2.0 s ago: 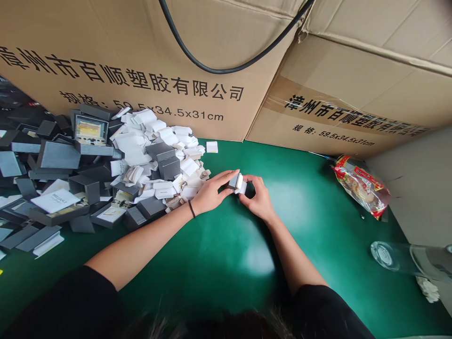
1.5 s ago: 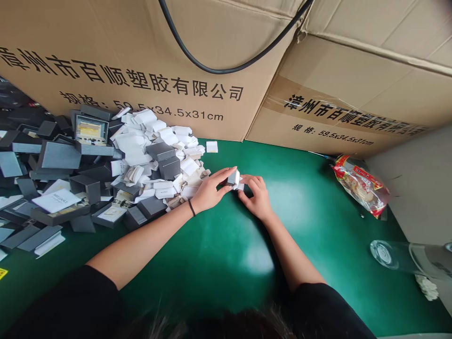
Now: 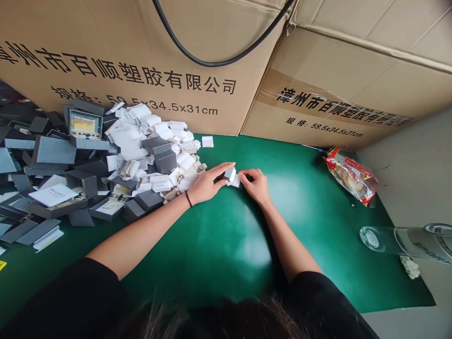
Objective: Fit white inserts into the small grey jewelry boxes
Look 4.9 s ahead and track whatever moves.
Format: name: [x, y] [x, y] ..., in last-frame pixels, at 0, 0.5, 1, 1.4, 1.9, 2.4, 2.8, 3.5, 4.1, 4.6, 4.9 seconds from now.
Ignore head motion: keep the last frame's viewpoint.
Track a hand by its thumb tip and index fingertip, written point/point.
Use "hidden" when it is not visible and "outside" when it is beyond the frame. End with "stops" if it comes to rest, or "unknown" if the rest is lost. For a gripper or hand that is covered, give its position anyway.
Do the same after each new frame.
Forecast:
right hand: [240, 175]/[238, 176] [242, 174]/[240, 174] [230, 184]/[233, 171] [233, 184]/[232, 178] [232, 187]/[230, 184] [232, 187]/[231, 186] [230, 182]/[231, 178] [238, 177]/[235, 170] stops

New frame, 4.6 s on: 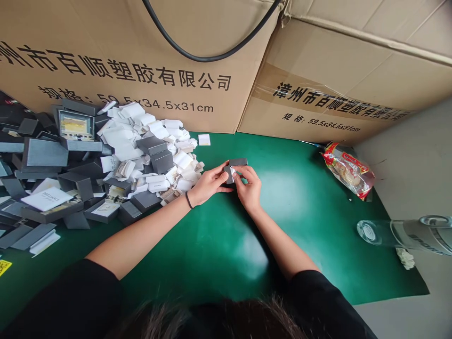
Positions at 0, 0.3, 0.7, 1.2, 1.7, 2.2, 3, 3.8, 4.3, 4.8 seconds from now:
small grey jewelry box: [233, 172] [233, 172] [233, 172] [231, 171] [230, 168] [231, 169] [231, 169] [231, 168] [230, 168] [241, 178]
left hand: [229, 174]/[231, 162] [228, 173]/[231, 161] [228, 174]/[230, 162] [227, 173]/[227, 160] [224, 169]/[229, 161] [226, 170]/[232, 163] [227, 172]/[227, 158] [227, 171]/[227, 157] [227, 172]/[226, 155] [223, 186]/[238, 178]
right hand: [236, 173]/[232, 169] [235, 174]/[231, 171] [235, 173]/[231, 171] [238, 176]/[228, 170] [238, 176]/[227, 167] [241, 177]/[232, 163] [237, 173]/[232, 165] [227, 180]/[225, 167] [232, 175]/[224, 168] [233, 181]/[234, 182]

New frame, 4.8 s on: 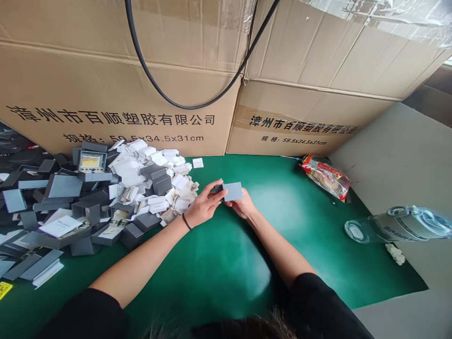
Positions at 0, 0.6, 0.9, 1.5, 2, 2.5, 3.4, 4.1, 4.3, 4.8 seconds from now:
small grey jewelry box: [232, 192] [231, 195] [228, 186] [265, 161] [249, 164] stops
small grey jewelry box: [157, 179] [157, 179] [157, 179] [157, 179] [157, 179] [157, 176] [183, 200] [215, 186] stops
white creased card insert: hidden hidden hidden hidden hidden hidden hidden [229, 175] [226, 176] [219, 180]
left hand: [217, 201]/[228, 192] [220, 203]/[228, 195] [220, 198]/[225, 183] [257, 172]/[267, 159] [237, 192]/[245, 179] [201, 219]/[207, 219] [171, 200]/[183, 195] [208, 182]/[214, 176] [210, 177]/[213, 170] [210, 178]/[212, 171]
right hand: [225, 195]/[227, 196] [225, 196]/[226, 194] [226, 191]/[226, 183] [274, 166]/[269, 163] [261, 168]/[268, 156] [155, 186]/[156, 170] [190, 181]/[188, 181] [242, 172]/[236, 177] [232, 174]/[232, 177] [226, 181]/[226, 180]

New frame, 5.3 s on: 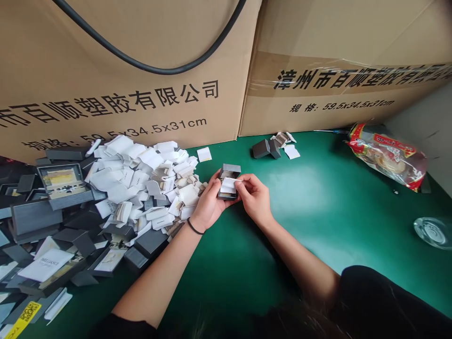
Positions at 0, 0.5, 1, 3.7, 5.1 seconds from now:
white creased card insert: [229, 186] [227, 188] [226, 187] hidden [216, 189]
left hand: [221, 179]/[225, 170] [221, 178]/[226, 169] [233, 189]/[226, 173] unknown
right hand: [238, 183]/[238, 184] [237, 184]/[235, 186] [235, 186]/[233, 186] [246, 188]/[237, 177] [253, 177]/[254, 166]

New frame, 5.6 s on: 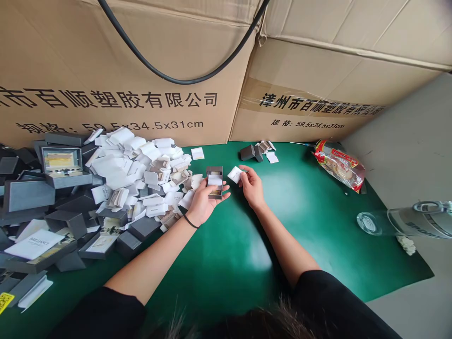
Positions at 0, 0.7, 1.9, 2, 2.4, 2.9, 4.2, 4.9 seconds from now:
small grey jewelry box: [215, 183] [214, 182] [214, 180] [213, 179] [219, 181] [224, 182] [226, 183] [190, 157]
white creased card insert: [215, 180] [214, 180] [214, 180] [213, 179] [217, 180] [223, 182] [222, 182] [205, 175]
white square insert: [235, 174] [232, 177] [229, 182] [228, 184] [233, 178] [235, 175] [225, 174] [192, 152]
left hand: [219, 186]/[218, 178] [220, 187]/[220, 178] [208, 178]/[217, 175] [207, 178]/[215, 175] [213, 178]/[219, 174] [218, 179]/[225, 178] [216, 179]/[224, 178] [182, 160]/[198, 157]
right hand: [243, 172]/[240, 166] [239, 175]/[234, 176] [234, 177]/[232, 177] [231, 179]/[230, 176] [238, 175]/[237, 173] [242, 176]/[242, 175] [233, 182]/[224, 175] [228, 184]/[219, 182]

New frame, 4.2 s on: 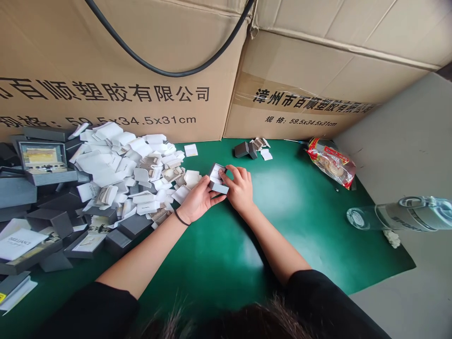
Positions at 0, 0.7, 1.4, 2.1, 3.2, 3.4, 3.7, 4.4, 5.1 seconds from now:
small grey jewelry box: [219, 180] [181, 153] [172, 160] [213, 190] [210, 196] [206, 191] [206, 184] [216, 189] [222, 208]
white creased card insert: [215, 179] [197, 172] [173, 163] [211, 188] [210, 195] [207, 191] [206, 186] [215, 191] [224, 209]
white square insert: [218, 171] [183, 148] [170, 151] [216, 183] [213, 188] [210, 182] [206, 175] [219, 181] hidden
white flapped insert: [192, 177] [192, 177] [207, 171] [325, 135] [346, 149] stops
white and beige folded insert: hidden hidden hidden hidden hidden [182, 157] [215, 154] [246, 175] [242, 178]
left hand: [209, 176]/[218, 175] [173, 157]/[191, 154] [160, 160]/[174, 158] [206, 182]/[215, 179] [205, 188]/[220, 188] [202, 185]/[216, 181] [199, 182]/[213, 178] [209, 185]/[221, 182] [219, 203]/[222, 194]
right hand: [226, 180]/[218, 173] [222, 181]/[212, 179] [215, 178]/[213, 179] [321, 161]/[321, 156] [183, 170]/[175, 155] [185, 160]/[182, 158] [215, 158]/[217, 156] [243, 181]/[244, 175] [239, 183]/[241, 180]

